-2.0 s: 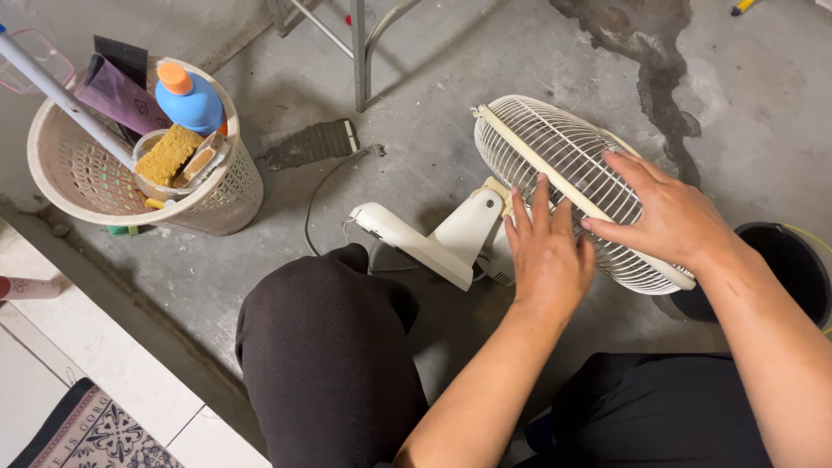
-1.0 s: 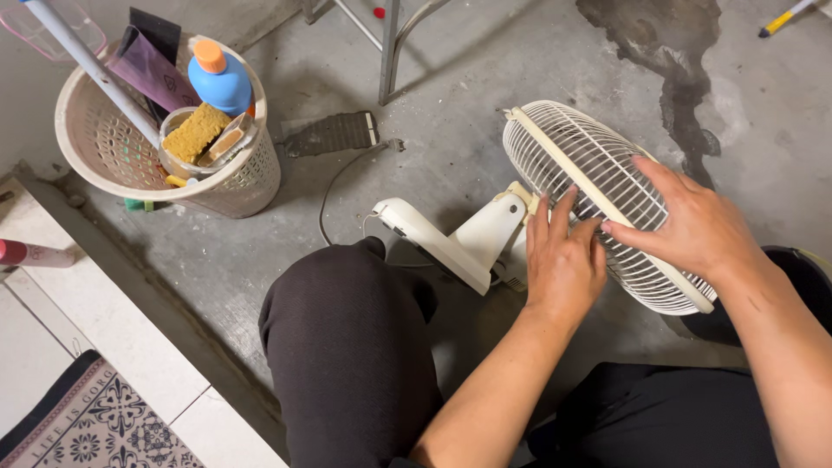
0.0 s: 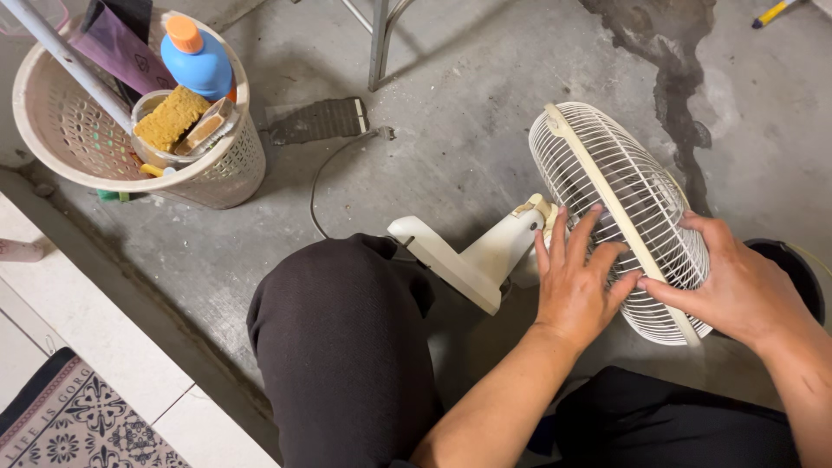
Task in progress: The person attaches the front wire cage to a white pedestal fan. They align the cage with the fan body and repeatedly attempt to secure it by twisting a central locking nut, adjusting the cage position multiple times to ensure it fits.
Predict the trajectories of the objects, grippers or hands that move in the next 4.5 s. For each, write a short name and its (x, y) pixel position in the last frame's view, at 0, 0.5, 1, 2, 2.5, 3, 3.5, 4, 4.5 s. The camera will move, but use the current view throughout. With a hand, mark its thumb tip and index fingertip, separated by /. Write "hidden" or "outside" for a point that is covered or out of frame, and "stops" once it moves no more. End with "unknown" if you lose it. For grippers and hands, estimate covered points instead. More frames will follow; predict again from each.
white fan with wire cage: (582, 218) (586, 220) (591, 225) (596, 220) (599, 226) (605, 240) (608, 239) (604, 241) (611, 244)
left hand: (633, 281)/(622, 251) (642, 284)/(595, 202) (645, 299)/(598, 207) (634, 284)/(597, 195) (621, 261)/(595, 208) (606, 231)/(574, 198) (614, 250)/(584, 209) (600, 259)/(583, 220) (604, 259)/(590, 218)
right hand: (646, 289)/(697, 229) (649, 293)/(696, 215) (655, 302)/(702, 223) (659, 283)/(695, 212) (656, 296)/(706, 222) (610, 224)/(659, 158) (631, 236)/(645, 171) (619, 241)/(636, 185) (630, 239)/(652, 178)

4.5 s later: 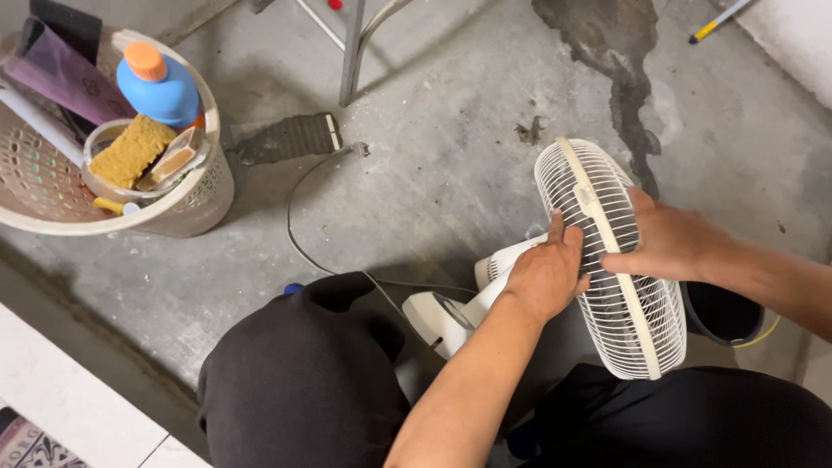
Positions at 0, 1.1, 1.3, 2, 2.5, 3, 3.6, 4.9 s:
white fan with wire cage: (588, 264) (590, 261) (588, 259) (592, 261) (595, 267) (597, 264) (595, 262) (574, 251)
left hand: (582, 278)/(568, 240) (587, 278)/(571, 240) (587, 278)/(570, 242) (586, 278)/(567, 236) (578, 283)/(562, 193) (578, 294)/(564, 197) (577, 284)/(563, 198) (595, 293)/(555, 202)
right hand: (608, 261)/(622, 201) (593, 218)/(616, 179) (595, 217)/(612, 169) (584, 216)/(573, 174) (575, 220)/(570, 187) (575, 215)/(572, 188) (602, 270)/(636, 194) (602, 287)/(634, 198)

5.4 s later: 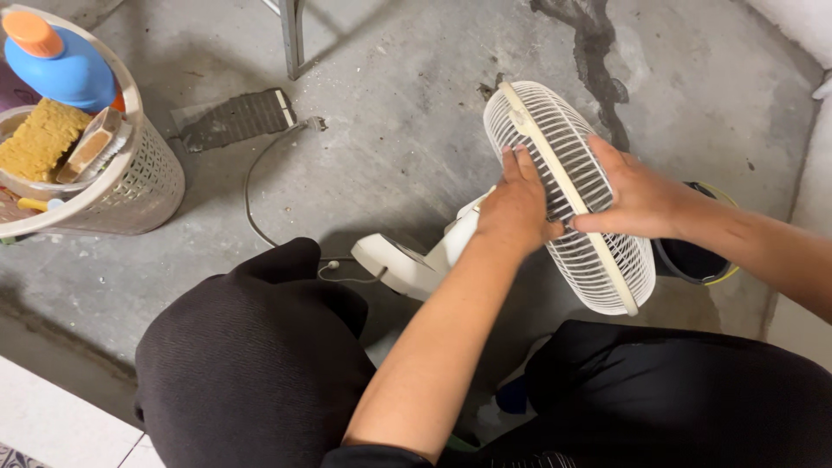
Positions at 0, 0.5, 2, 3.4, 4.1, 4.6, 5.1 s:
white fan with wire cage: (543, 204) (535, 186) (575, 148) (560, 145) (560, 145) (564, 147) (569, 153)
left hand: (559, 234)/(515, 147) (574, 236)/(496, 152) (570, 209)/(548, 171) (574, 192)/(559, 161) (569, 197)/(539, 158) (562, 198)/(526, 157) (555, 199)/(496, 154)
right hand: (578, 226)/(591, 132) (578, 220)/(612, 133) (573, 174)/(588, 107) (574, 167)/(585, 105) (655, 126)/(639, 94) (673, 174)/(668, 150) (651, 192)/(662, 175)

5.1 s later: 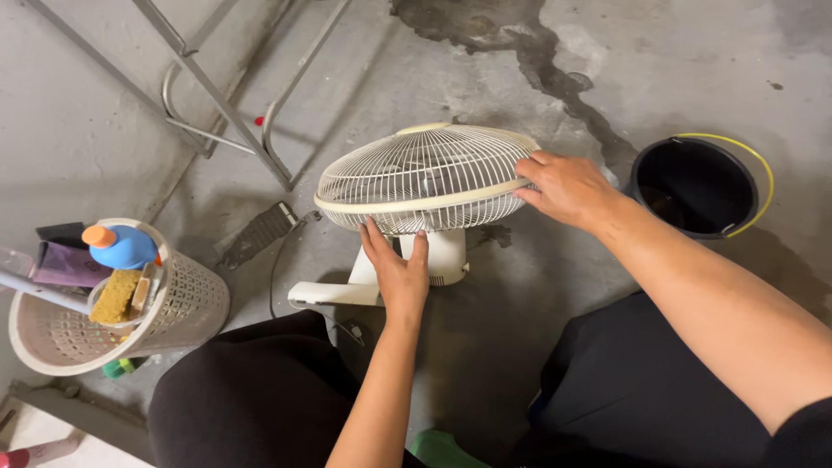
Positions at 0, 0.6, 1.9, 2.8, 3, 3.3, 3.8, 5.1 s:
white fan with wire cage: (421, 195) (422, 194) (430, 199) (438, 196) (435, 198) (433, 199) (431, 201) (442, 201)
left hand: (423, 233)/(367, 217) (459, 221)/(368, 194) (456, 263)/(408, 225) (438, 212)/(447, 210) (436, 212)/(449, 210) (441, 218)/(436, 218) (456, 226)/(434, 227) (479, 264)/(459, 228)
right hand: (516, 195)/(524, 176) (498, 221)/(514, 194) (530, 171)/(527, 157) (499, 185)/(517, 155) (495, 191)/(508, 155) (492, 194)/(506, 152) (488, 193)/(502, 151) (498, 197)/(506, 158)

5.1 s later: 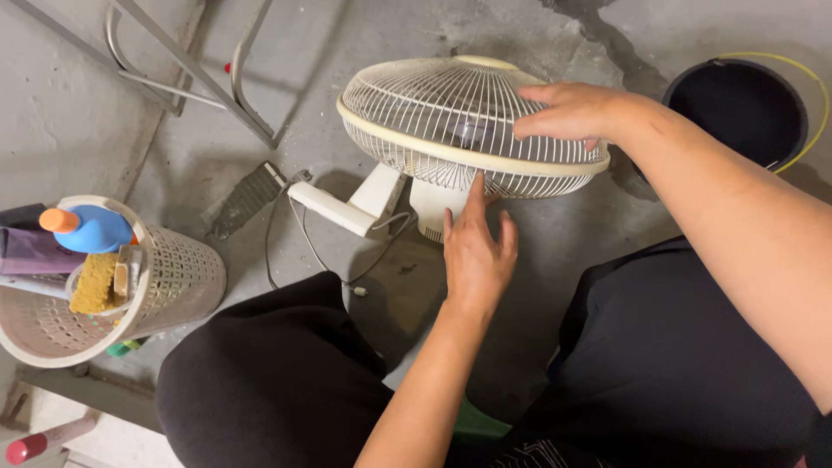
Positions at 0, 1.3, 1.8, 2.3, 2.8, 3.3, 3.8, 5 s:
white fan with wire cage: (455, 146) (440, 134) (441, 136) (441, 141) (444, 137) (429, 139) (428, 148) (426, 148)
left hand: (504, 215)/(479, 175) (460, 156)/(405, 163) (466, 157)/(437, 146) (477, 157)/(447, 139) (479, 157)/(446, 144) (472, 163)/(441, 150) (472, 165)/(452, 153) (465, 160)/(459, 159)
right hand: (520, 135)/(523, 89) (500, 163)/(498, 94) (502, 158)/(507, 97) (511, 163)/(504, 88) (514, 162)/(480, 91) (503, 165)/(468, 89) (507, 162)/(469, 87) (487, 155)/(439, 85)

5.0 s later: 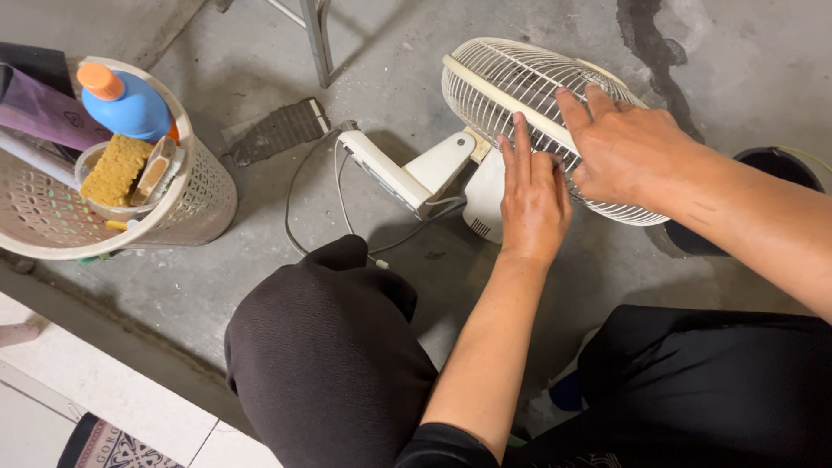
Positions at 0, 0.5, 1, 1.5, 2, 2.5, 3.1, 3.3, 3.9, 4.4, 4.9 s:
white fan with wire cage: (523, 143) (528, 140) (550, 138) (564, 146) (559, 159) (558, 159) (561, 162) (561, 162) (547, 159) stops
left hand: (559, 168)/(553, 166) (561, 169)/(556, 165) (519, 162)/(502, 142) (565, 176)/(537, 148) (583, 191)/(563, 171) (572, 187)/(552, 155) (580, 181)/(567, 162) (581, 188)/(565, 165) (544, 162)/(554, 160) (539, 163)/(561, 162) (546, 168)/(553, 154)
right hand: (588, 172)/(566, 84) (601, 173)/(592, 95) (639, 197)/(643, 135) (623, 177)/(682, 142) (586, 172)/(620, 101) (592, 177)/(625, 105) (574, 172)/(625, 80) (578, 177)/(615, 78) (571, 175)/(601, 76) (562, 170)/(595, 76) (572, 175)/(600, 80)

